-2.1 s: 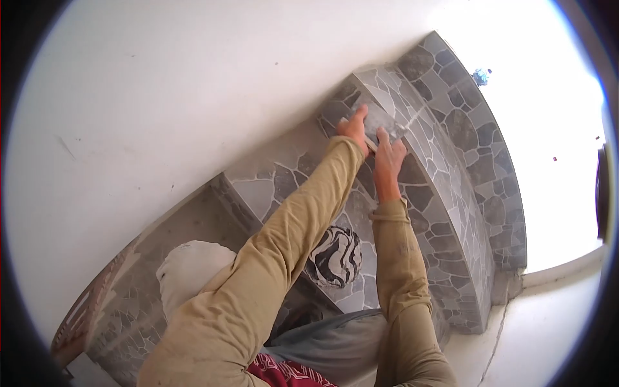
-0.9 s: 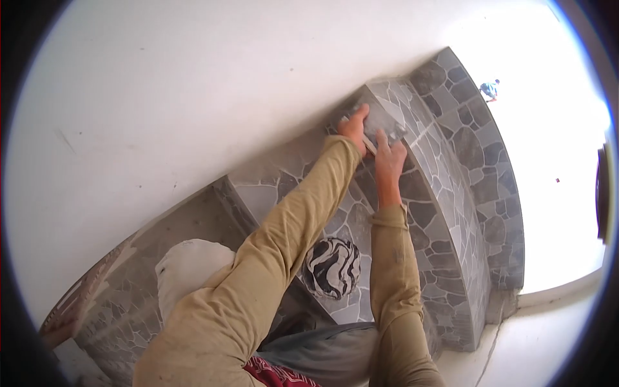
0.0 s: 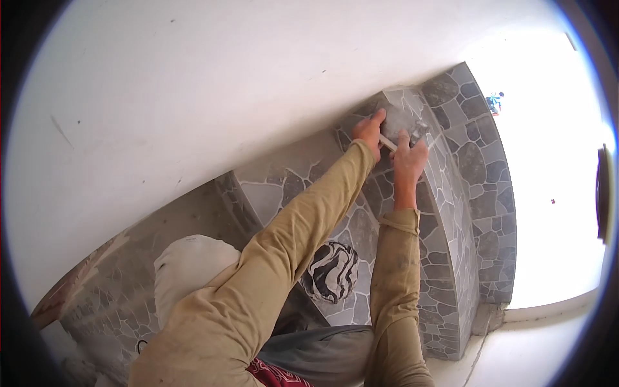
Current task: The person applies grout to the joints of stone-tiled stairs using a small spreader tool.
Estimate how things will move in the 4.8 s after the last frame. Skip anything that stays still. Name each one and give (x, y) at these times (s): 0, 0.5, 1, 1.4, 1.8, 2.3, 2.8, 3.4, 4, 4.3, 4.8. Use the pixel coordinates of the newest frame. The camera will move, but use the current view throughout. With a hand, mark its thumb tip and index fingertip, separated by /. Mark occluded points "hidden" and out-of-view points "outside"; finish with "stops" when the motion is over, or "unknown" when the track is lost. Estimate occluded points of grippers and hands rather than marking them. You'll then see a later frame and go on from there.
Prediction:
small dark grout spreader with white grip: (400, 126) (402, 124) (401, 119) (422, 142) (398, 133) (387, 113) (381, 115) (382, 115) (376, 118) (369, 104) (372, 100)
left hand: (380, 109)/(381, 114) (382, 111)/(385, 115) (382, 107)/(390, 112) (399, 148)/(406, 161) (346, 277)/(345, 271) (293, 338)/(298, 336) (279, 359)/(283, 358) (303, 372)/(311, 370) (302, 350)/(300, 348) (293, 344)/(295, 338) (280, 337)/(286, 332)
right hand: (402, 129)/(401, 135) (404, 126)/(405, 131) (404, 131)/(403, 135) (419, 132)/(418, 139) (395, 135)/(398, 139) (382, 119)/(385, 120) (376, 121)/(379, 121) (376, 120)/(378, 119) (370, 123)/(371, 127) (361, 110)/(368, 107) (359, 109)/(370, 107)

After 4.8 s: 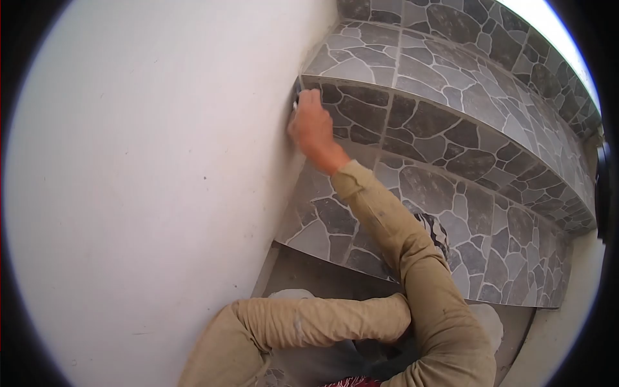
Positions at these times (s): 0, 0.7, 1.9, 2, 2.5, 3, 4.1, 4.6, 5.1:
small dark grout spreader with white grip: (298, 95) (296, 95) (311, 97) (315, 98) (317, 91) (325, 95) (317, 97) (312, 106) (313, 93)
left hand: (394, 336)/(401, 328) (397, 350)/(407, 333) (407, 340)/(419, 330) (407, 335)/(415, 328) (415, 325)/(418, 318) (412, 322)/(417, 314) (433, 313)/(442, 304) (427, 318)/(438, 309) (437, 307)/(445, 301)
right hand: (299, 113)/(304, 103) (297, 119)/(302, 105) (307, 113)/(313, 104) (315, 106)/(321, 101) (315, 97)/(324, 96) (322, 107)/(331, 102) (315, 105)/(322, 101) (316, 112)/(322, 108) (318, 108)/(324, 108)

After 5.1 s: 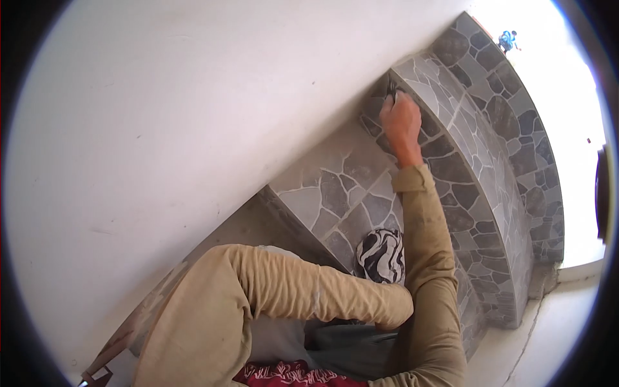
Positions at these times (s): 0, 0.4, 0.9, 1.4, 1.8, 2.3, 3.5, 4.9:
small dark grout spreader with white grip: (392, 89) (388, 101) (395, 94) (386, 99) (370, 118) (383, 108) (388, 85) (380, 81)
left hand: (377, 318)/(384, 315) (373, 319)/(378, 316) (370, 319)/(374, 314) (371, 318)/(377, 314) (375, 318)/(380, 314) (369, 324)/(368, 321) (346, 326)/(348, 320) unknown
right hand: (388, 102)/(389, 105) (385, 108)/(387, 112) (393, 100)/(396, 105) (387, 102)/(390, 105) (378, 120)/(379, 122) (376, 117)/(379, 114) (370, 98)/(387, 89) (370, 102)/(385, 88)

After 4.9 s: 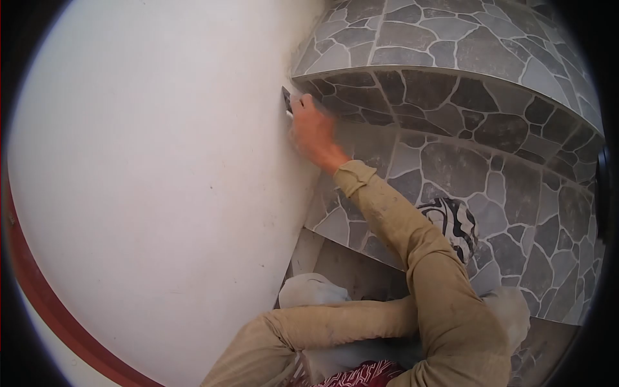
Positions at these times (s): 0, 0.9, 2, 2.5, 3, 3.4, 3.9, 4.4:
small dark grout spreader with white grip: (288, 101) (314, 130) (307, 123) (335, 124) (328, 120) (318, 125) stops
right hand: (301, 120)/(299, 99) (317, 151)/(325, 124) (317, 138)/(322, 124) (335, 139)/(345, 138) (325, 135)/(337, 135) (319, 140)/(324, 133) (317, 133)/(325, 132) (323, 137)/(328, 133)

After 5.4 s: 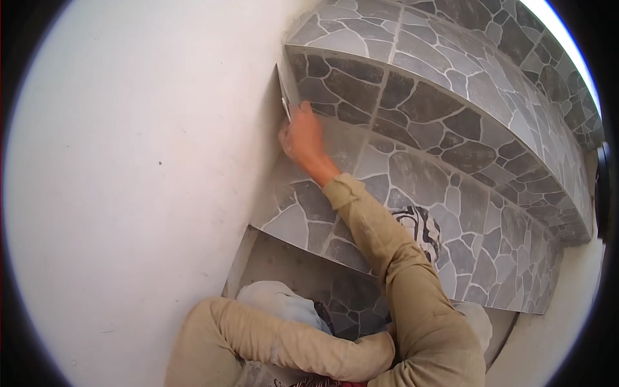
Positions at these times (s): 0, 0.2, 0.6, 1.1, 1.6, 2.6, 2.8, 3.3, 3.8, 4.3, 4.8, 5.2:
small dark grout spreader with white grip: (285, 94) (289, 92) (288, 102) (301, 104) (294, 113) (299, 108) (301, 107) (295, 107) (292, 108) (293, 106) (297, 98) (288, 104)
left hand: (350, 370)/(349, 375) (357, 370)/(355, 375) (369, 374)/(372, 370) (389, 362)/(394, 351) (402, 362)/(406, 351) (369, 353)/(365, 340) (387, 374)/(398, 356) (381, 369)/(393, 352) (385, 366)/(395, 353) (382, 369)/(391, 352) (375, 375)/(381, 361) (363, 369)/(366, 357)
right hand: (292, 124)/(294, 112) (294, 120)/(297, 110) (290, 132)/(292, 118) (297, 123)/(303, 120) (289, 134)/(294, 129) (292, 130)/(298, 129) (298, 129)/(303, 127) (294, 127)/(298, 125) (289, 127)/(295, 126) (287, 124)/(294, 123) (293, 136)/(296, 125) (293, 137)/(296, 123)

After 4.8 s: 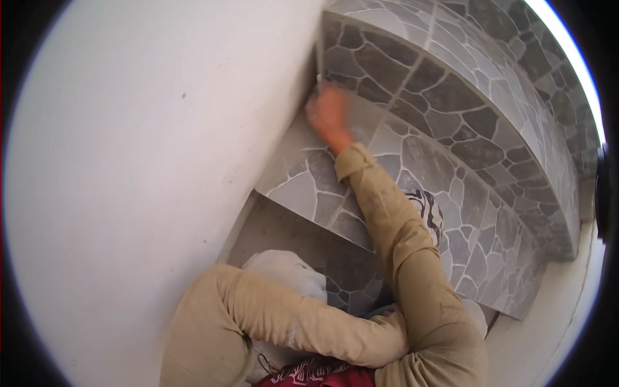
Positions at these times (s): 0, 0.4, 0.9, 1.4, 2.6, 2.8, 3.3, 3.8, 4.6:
small dark grout spreader with white grip: (320, 66) (312, 70) (352, 69) (342, 59) (355, 36) (343, 61) (340, 71) (343, 55) (346, 41)
left hand: (373, 358)/(378, 344) (361, 351)/(363, 338) unknown
right hand: (311, 103)/(315, 92) (311, 103)/(316, 91) (347, 80)/(354, 81) (331, 72)/(342, 74) (366, 45)/(367, 31) (359, 65)/(362, 54) (354, 76)/(355, 71) (354, 66)/(360, 62) (358, 50)/(367, 52)

